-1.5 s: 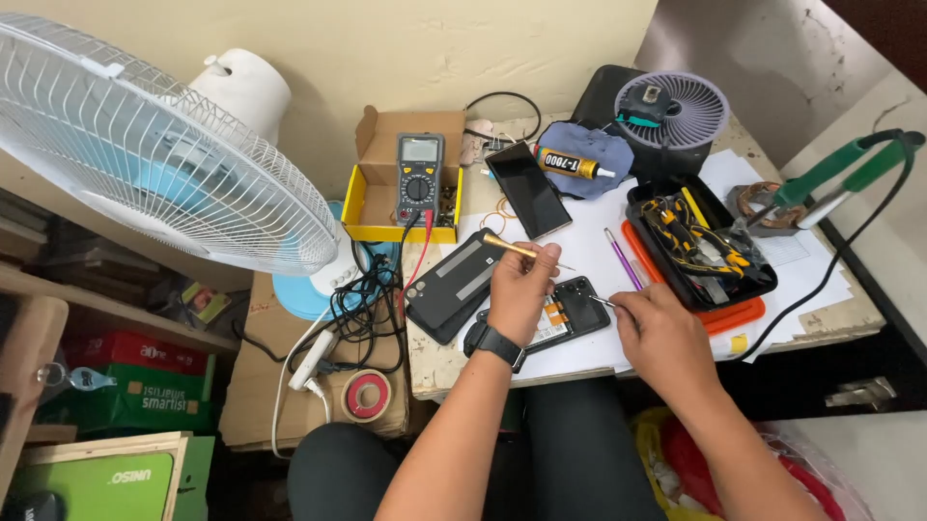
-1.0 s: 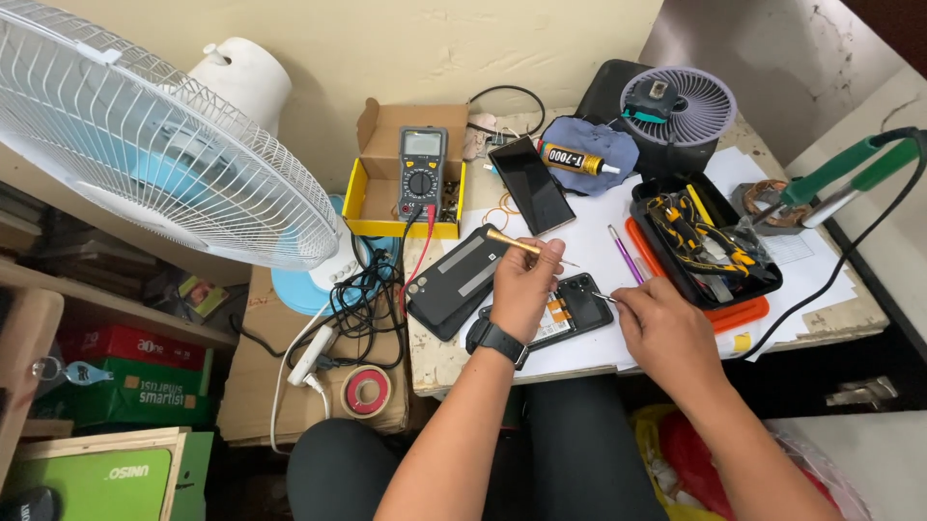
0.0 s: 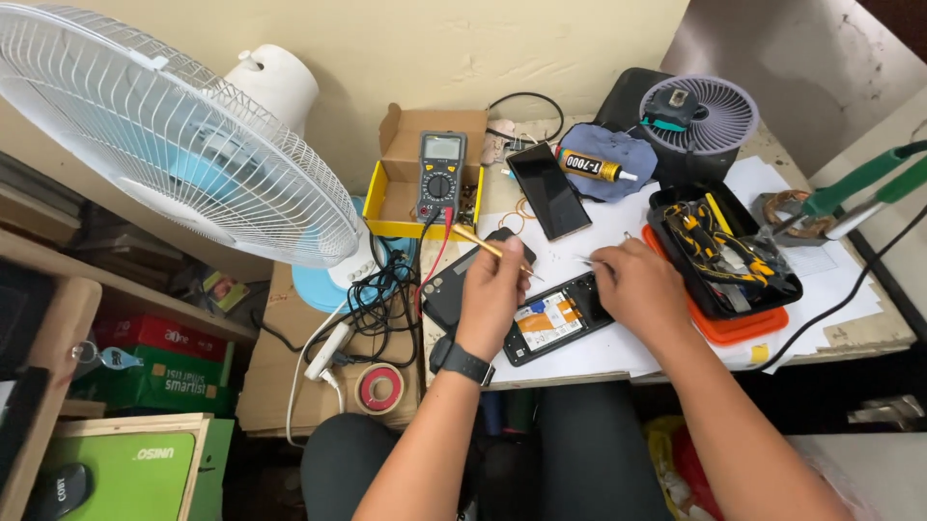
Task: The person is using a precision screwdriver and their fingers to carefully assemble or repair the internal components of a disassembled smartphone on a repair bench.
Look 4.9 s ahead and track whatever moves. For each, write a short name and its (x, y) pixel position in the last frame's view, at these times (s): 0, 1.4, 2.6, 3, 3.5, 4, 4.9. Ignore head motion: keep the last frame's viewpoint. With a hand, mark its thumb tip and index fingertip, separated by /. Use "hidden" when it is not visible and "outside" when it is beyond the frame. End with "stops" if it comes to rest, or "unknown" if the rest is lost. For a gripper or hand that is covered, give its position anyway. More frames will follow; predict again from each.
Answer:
gold precision screwdriver: (492, 250) (592, 269) (647, 279) (642, 279) (642, 277) (626, 280) (635, 281)
metal tweezers: (594, 263) (617, 267) stops
left hand: (513, 236)/(526, 262) (604, 295)/(589, 298) (569, 359)/(566, 285) stops
right hand: (599, 269)/(594, 260) (600, 310)/(605, 280) (634, 292)/(669, 239) (628, 290)/(665, 237) (628, 289)/(666, 237) (616, 288)/(621, 254) (613, 284)/(618, 254)

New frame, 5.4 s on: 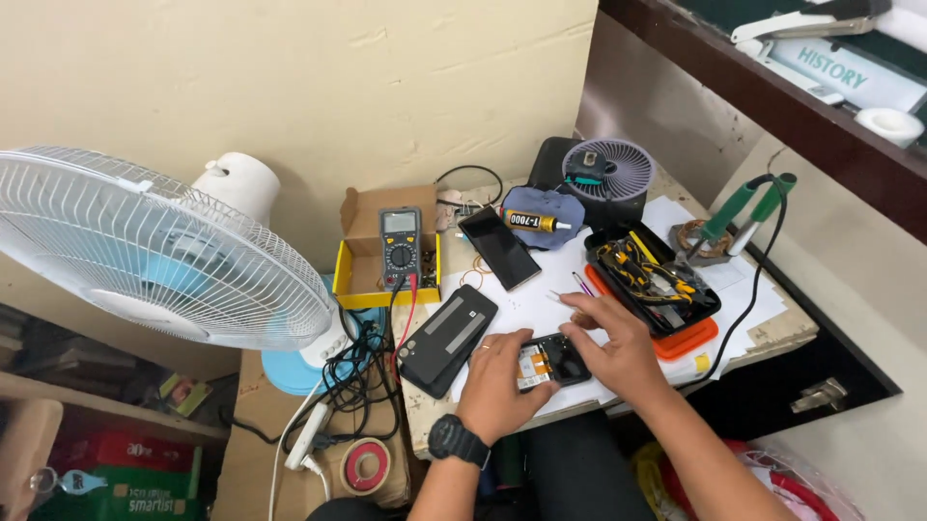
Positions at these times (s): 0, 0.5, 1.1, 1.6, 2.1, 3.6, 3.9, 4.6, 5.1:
gold precision screwdriver: (582, 320) (580, 312) (575, 312) (514, 328) (515, 327) (510, 325) (511, 324) (512, 325) (552, 304)
metal tweezers: (569, 301) (566, 304) (563, 303) (570, 301) (591, 343) (553, 309) (554, 311) (557, 303) hidden
left hand: (555, 384)/(531, 333) (561, 381)/(536, 339) (556, 382)/(533, 332) (523, 348)/(527, 357) (522, 346)/(526, 359) (516, 346)/(522, 357) (517, 346)/(523, 356) (518, 345)/(523, 354) (540, 362)/(527, 335)
right hand: (568, 327)/(563, 301) (573, 320)/(566, 289) (575, 327)/(573, 280) (575, 302)/(570, 287) (587, 347)/(580, 335) (555, 314)/(547, 308) (558, 315)/(548, 307) (566, 307)/(550, 297) (540, 324)/(541, 284)

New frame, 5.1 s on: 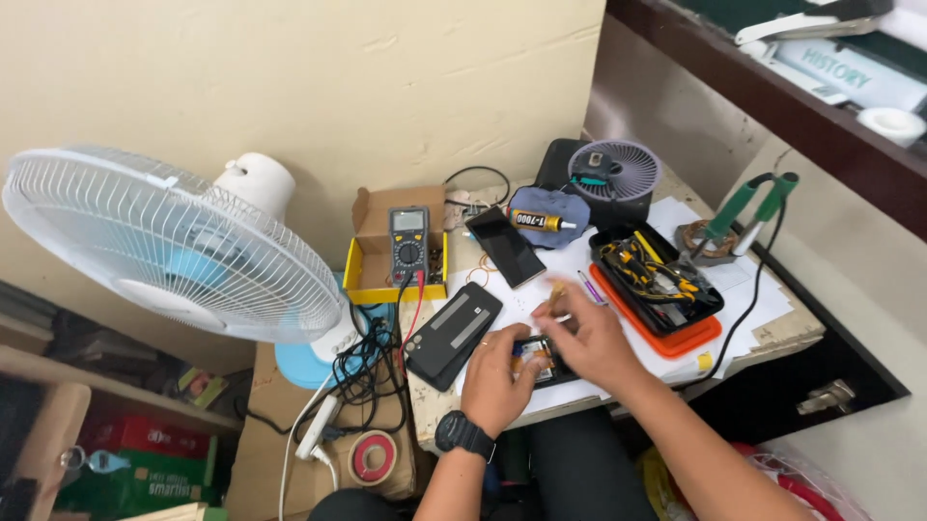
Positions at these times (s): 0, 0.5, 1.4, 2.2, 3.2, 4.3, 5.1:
gold precision screwdriver: (552, 302) (565, 301) (554, 313) (550, 311) (514, 321) (489, 321) (497, 323)
metal tweezers: hidden hidden hidden hidden (560, 301) (558, 323) (567, 298)
left hand: (540, 359)/(528, 333) (561, 381)/(534, 329) (559, 386)/(533, 327) (561, 382)/(531, 325) (547, 327)/(529, 328) (511, 312)/(500, 319) (514, 323)/(507, 317)
right hand: (540, 321)/(542, 283) (555, 318)/(561, 275) (550, 326)/(543, 293) (543, 323)/(538, 298) (561, 301)/(550, 299) (554, 325)/(548, 318) (571, 305)/(559, 296)

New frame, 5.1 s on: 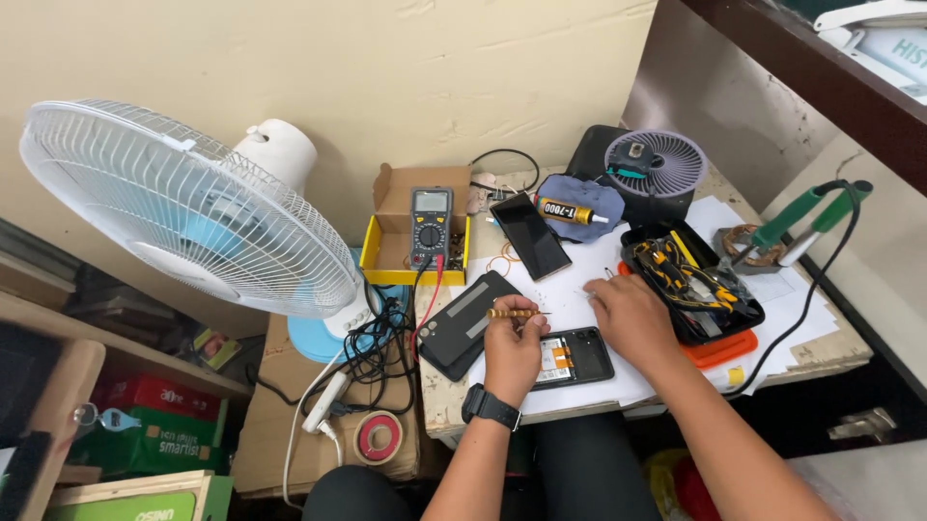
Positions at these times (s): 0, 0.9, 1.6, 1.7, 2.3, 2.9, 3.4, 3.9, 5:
gold precision screwdriver: (517, 314) (506, 309) (542, 281) (585, 268) (604, 299) (593, 308) (582, 307) (580, 304) (565, 312)
metal tweezers: (592, 294) hidden (563, 293) (591, 290) (593, 294) hidden hidden hidden (593, 291)
left hand: (535, 315)/(529, 309) (524, 309)/(518, 305) (553, 312)/(543, 304) (549, 319)/(555, 305) (553, 335)/(577, 327) (555, 336)/(575, 331) (554, 338)/(570, 331) (562, 326)/(572, 317) (578, 326)/(566, 321)
right hand: (596, 301)/(585, 291) (555, 288)/(553, 292) (563, 307)/(546, 282) (575, 300)/(573, 276) (588, 312)/(611, 258) (577, 316)/(577, 277) (569, 319)/(566, 284) (574, 312)/(562, 286) (599, 302)/(589, 297)

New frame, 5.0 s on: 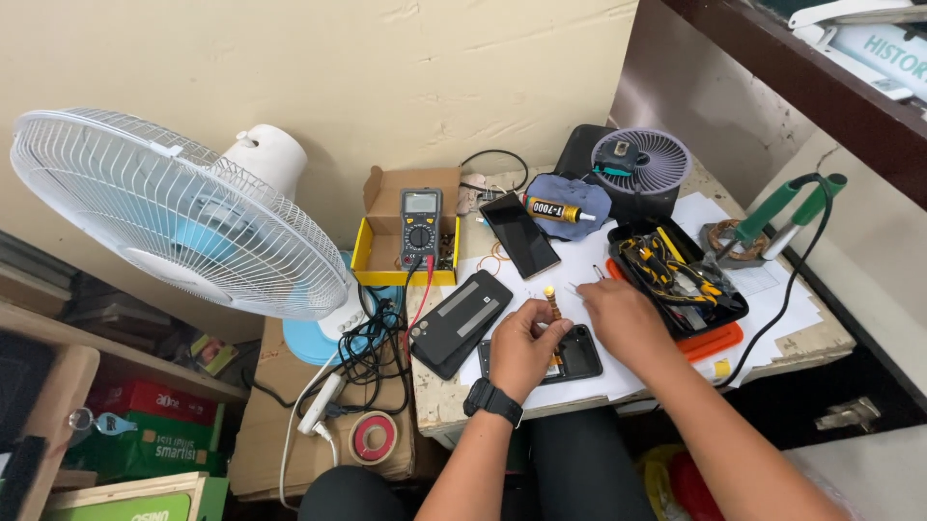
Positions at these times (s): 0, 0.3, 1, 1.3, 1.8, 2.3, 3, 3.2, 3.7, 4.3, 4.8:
gold precision screwdriver: (555, 310) (535, 305) (510, 301) (508, 302) (495, 302) (517, 307) (604, 292) (606, 294) (604, 296) stops
metal tweezers: (582, 288) (590, 304) (577, 333) (579, 320) (548, 298) (576, 298) (585, 299) stops
left hand: (568, 323)/(556, 318) (559, 318)/(546, 325) (532, 304)/(526, 310) (531, 303)/(524, 308) (517, 300)/(514, 303) (536, 311)/(537, 307) (589, 365)/(564, 304) stops
right hand: (589, 299)/(579, 294) (588, 310)/(576, 295) (583, 339)/(575, 331) (582, 328)/(576, 321) (564, 308)/(541, 303) (565, 301)/(554, 287) (604, 300)/(618, 252) (608, 302)/(619, 256) (605, 306)/(614, 261) (591, 310)/(595, 274) (595, 305)/(598, 272)

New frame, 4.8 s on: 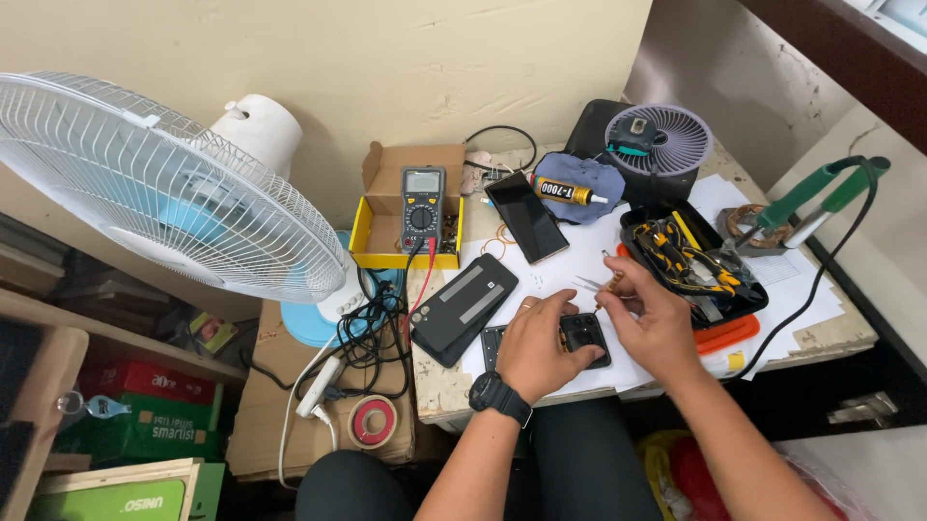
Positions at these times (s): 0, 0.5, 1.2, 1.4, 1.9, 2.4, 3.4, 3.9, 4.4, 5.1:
gold precision screwdriver: (611, 288) (611, 290) (607, 289) (605, 291) (600, 290) (570, 286) (521, 277) (513, 273) (460, 279) (568, 280)
metal tweezers: (595, 287) (593, 283) (592, 285) (590, 285) (592, 285) (593, 284) (608, 323) (599, 299) (554, 280) (605, 306)
left hand: (596, 354)/(573, 294) (597, 356)/(573, 294) (596, 354)/(572, 295) (597, 354)/(572, 294) (594, 307)/(596, 286) (592, 298)/(581, 297) (539, 273)/(539, 275) (531, 267)/(531, 269) (479, 272)/(480, 273) (585, 289)/(583, 289)
right hand: (605, 294)/(611, 259) (598, 300)/(597, 266) (613, 290)/(604, 256) (612, 290)/(601, 260) (604, 286)/(589, 261) (610, 287)/(592, 278) (613, 331)/(607, 322) (600, 307)/(597, 298) (568, 290)/(546, 281) (595, 320)/(586, 281)

